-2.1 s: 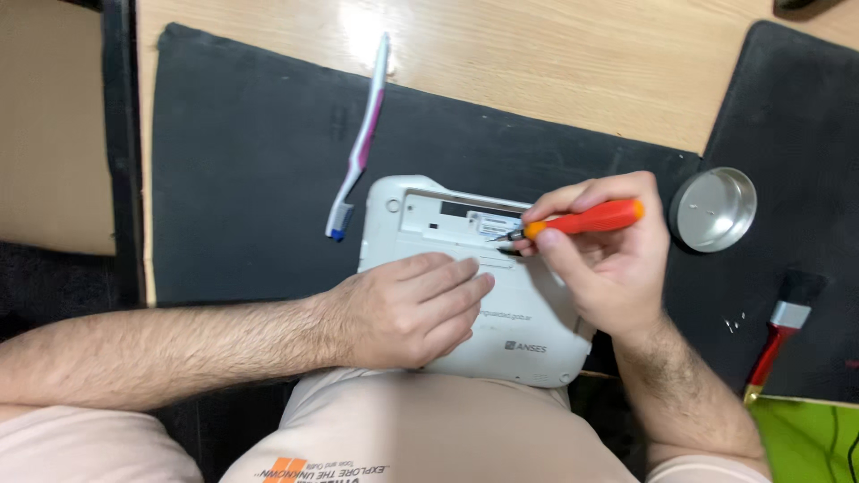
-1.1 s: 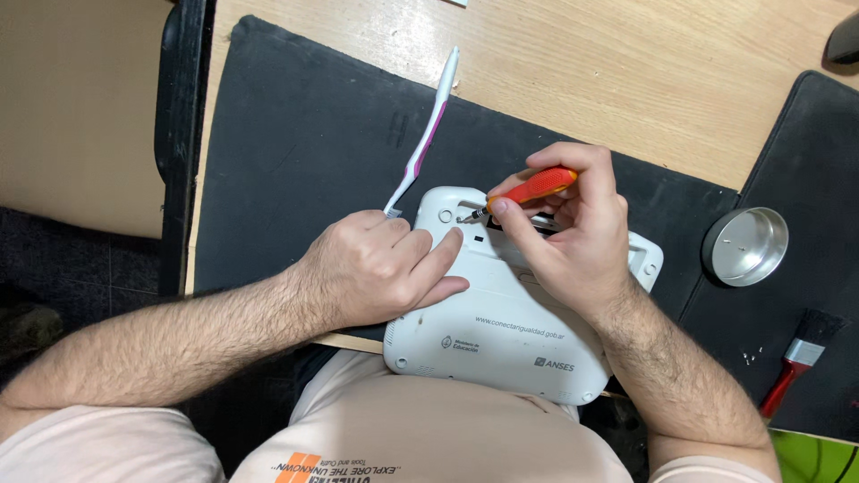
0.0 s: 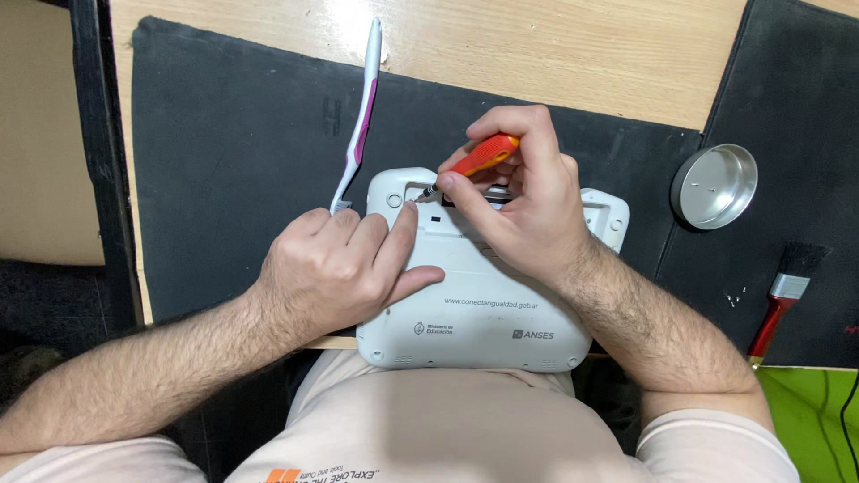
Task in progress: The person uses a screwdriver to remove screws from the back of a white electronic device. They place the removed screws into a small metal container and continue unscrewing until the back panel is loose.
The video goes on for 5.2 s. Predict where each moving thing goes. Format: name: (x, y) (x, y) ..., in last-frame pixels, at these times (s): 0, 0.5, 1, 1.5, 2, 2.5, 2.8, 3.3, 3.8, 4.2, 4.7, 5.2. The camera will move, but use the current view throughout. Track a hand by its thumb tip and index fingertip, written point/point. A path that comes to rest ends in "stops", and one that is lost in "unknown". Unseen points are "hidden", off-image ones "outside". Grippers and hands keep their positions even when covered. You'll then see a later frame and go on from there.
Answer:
red and orange screwdriver: (471, 162) (472, 164) (473, 167) (478, 165) (480, 164) (473, 163) (467, 159) (466, 154) (468, 155) (467, 154) (461, 179) (450, 215)
right hand: (443, 175)/(479, 135) (445, 174)/(480, 132) (442, 177)/(481, 141) (453, 176)/(486, 140) (449, 182)/(484, 135) (442, 183)/(474, 128) (438, 175)/(469, 130) (437, 172)/(466, 128) (438, 174)/(471, 129) (439, 175)/(472, 128) (429, 190)/(461, 160) (458, 194)/(447, 213)

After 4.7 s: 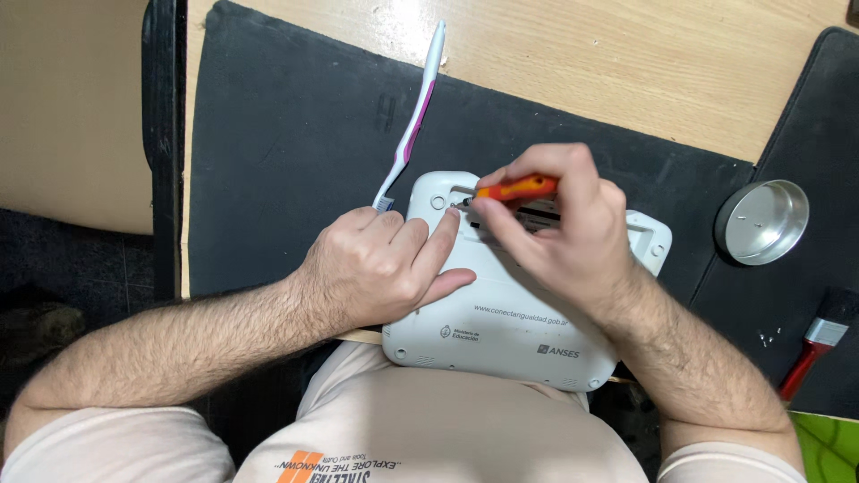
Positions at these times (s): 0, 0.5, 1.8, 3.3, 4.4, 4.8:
red and orange screwdriver: (513, 190) (500, 225) (467, 212) (464, 212) (463, 212) (453, 212)
left hand: (477, 277)/(450, 214) (471, 274)/(445, 213) (468, 272)/(449, 216) (465, 268)/(447, 218) (462, 268)/(433, 236) (453, 261)/(415, 260)
right hand: (477, 198)/(516, 172) (511, 205)/(497, 223) (487, 195)/(516, 225) (507, 204)/(520, 227) (442, 213)/(519, 229) (448, 212)/(502, 238)

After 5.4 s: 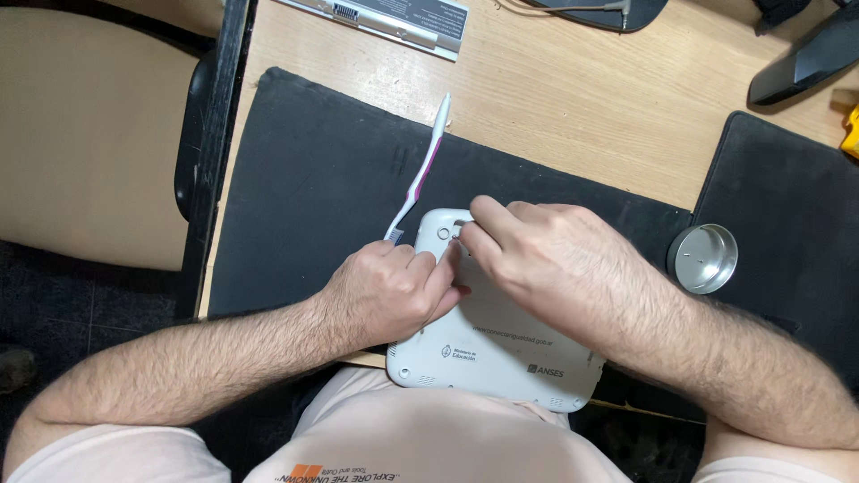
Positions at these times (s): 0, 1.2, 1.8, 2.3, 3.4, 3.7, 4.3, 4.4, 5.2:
red and orange screwdriver: hidden hidden (581, 349) (655, 401) (673, 384) (672, 388) (759, 446) (768, 444) (749, 402)
left hand: (463, 290)/(442, 260) (463, 284)/(417, 292) (494, 302)/(501, 284) (536, 338)/(546, 285) (493, 337)/(492, 308) (510, 408)/(507, 334) (556, 365)/(557, 331) (575, 377)/(587, 346) (618, 377)/(622, 356)
right hand: (518, 228)/(508, 258) (488, 245)/(489, 264) (566, 349)/(565, 343) (673, 412)/(641, 389) (667, 385)/(634, 392) (672, 389)/(623, 384) (767, 431)/(732, 417) (773, 425)/(753, 416) (746, 381)/(753, 399)

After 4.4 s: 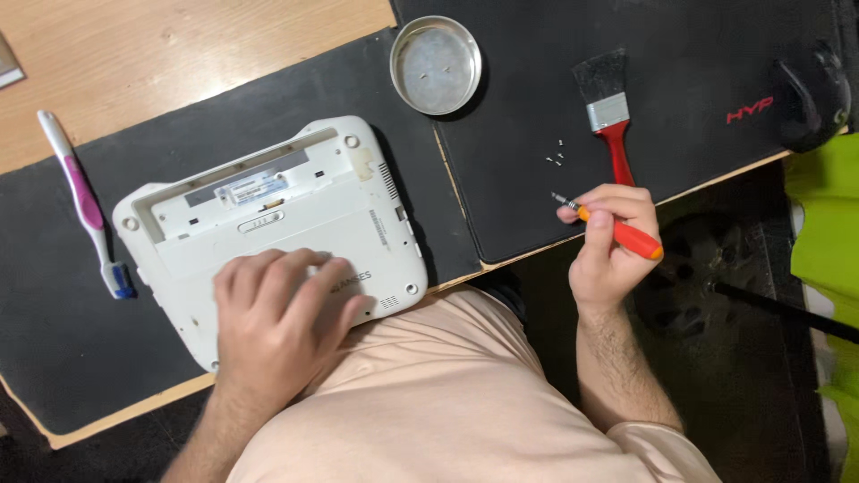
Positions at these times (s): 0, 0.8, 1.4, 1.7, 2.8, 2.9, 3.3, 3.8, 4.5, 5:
red and orange screwdriver: (615, 229) (587, 194) (551, 218) (541, 218) (269, 176) (269, 173) (278, 169) (288, 159) (286, 148) (285, 148)
bunch of small silver screws: (556, 154) (556, 154) (522, 176) (507, 180) (232, 194) (228, 193) (233, 188) hidden hidden hidden
left hand: (370, 296)/(338, 265) (403, 270)/(386, 249) (398, 278)/(384, 252) (391, 287)/(372, 265) (239, 189)/(218, 188) (235, 188)/(219, 191) (235, 183)/(222, 186) (221, 187)/(205, 180) (179, 193)/(184, 189) (179, 189)/(184, 193)
right hand: (603, 207)/(592, 209) (576, 172)/(584, 189) (544, 199)/(549, 214) (536, 205)/(543, 218) (251, 185)/(258, 179) (250, 186)/(260, 177) (261, 182)/(270, 173) (271, 171)/(275, 159) (273, 149)/(292, 127) (272, 150)/(290, 128)

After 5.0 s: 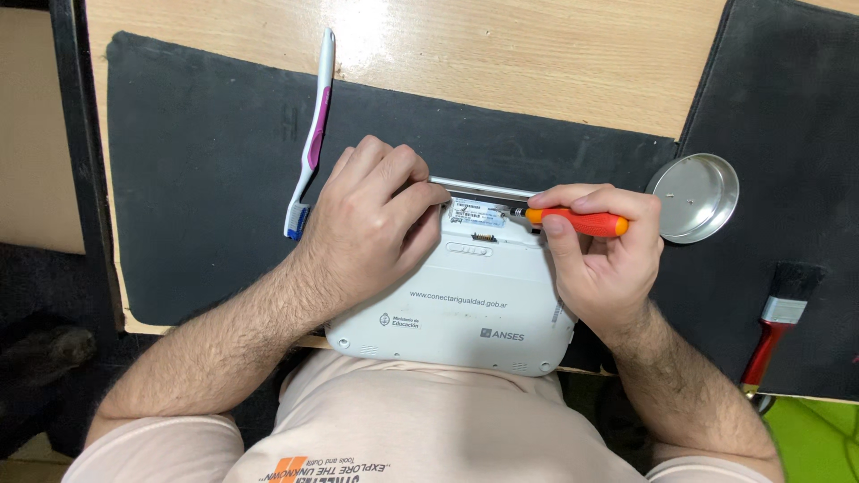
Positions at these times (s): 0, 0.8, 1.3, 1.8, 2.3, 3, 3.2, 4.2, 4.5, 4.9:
red and orange screwdriver: (568, 221) (561, 248) (557, 250) (552, 254) (550, 257) (618, 252) (643, 324) (600, 407) (597, 401) (602, 397)
left hand: (433, 190)/(439, 198) (479, 226)/(467, 232) (471, 232)/(466, 240) (480, 232)/(454, 241) (482, 234)/(457, 240) (490, 259)/(442, 260) (496, 320)/(450, 315) (519, 369)/(536, 371) stops
right hand: (553, 215)/(587, 209) (558, 251)/(588, 230) (549, 256)/(583, 234) (533, 261)/(575, 241) (517, 261)/(575, 245) (577, 253)/(643, 231) (600, 323)/(663, 299) (573, 394)/(611, 392) (570, 388)/(606, 386) (573, 383)/(609, 381)

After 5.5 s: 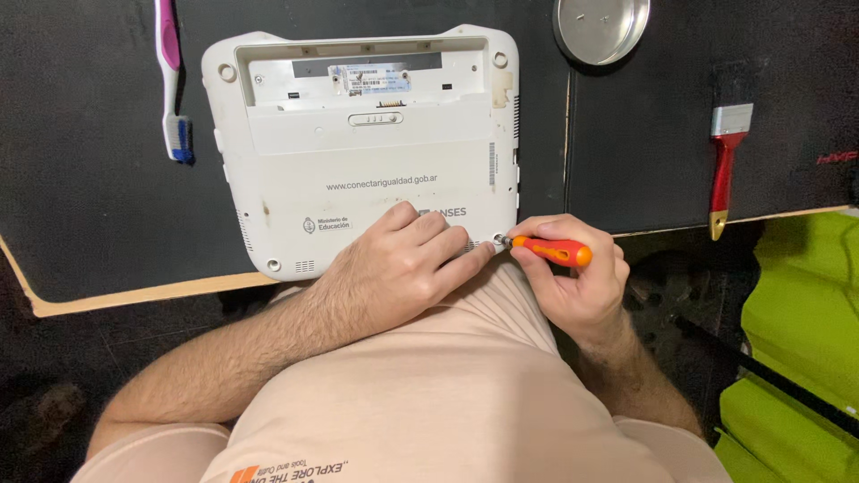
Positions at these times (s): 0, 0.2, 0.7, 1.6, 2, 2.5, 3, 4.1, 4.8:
red and orange screwdriver: (548, 250) (541, 254) (545, 254) (535, 247) (514, 244) (510, 246) (500, 243) stops
right hand: (516, 247)/(548, 230) (512, 248)/(541, 236) (514, 247)/(542, 235) (553, 263)/(541, 252) (554, 256)/(551, 264) (507, 260)/(552, 269) (550, 262)/(534, 264) (527, 257)/(541, 262) (496, 262)/(543, 274)

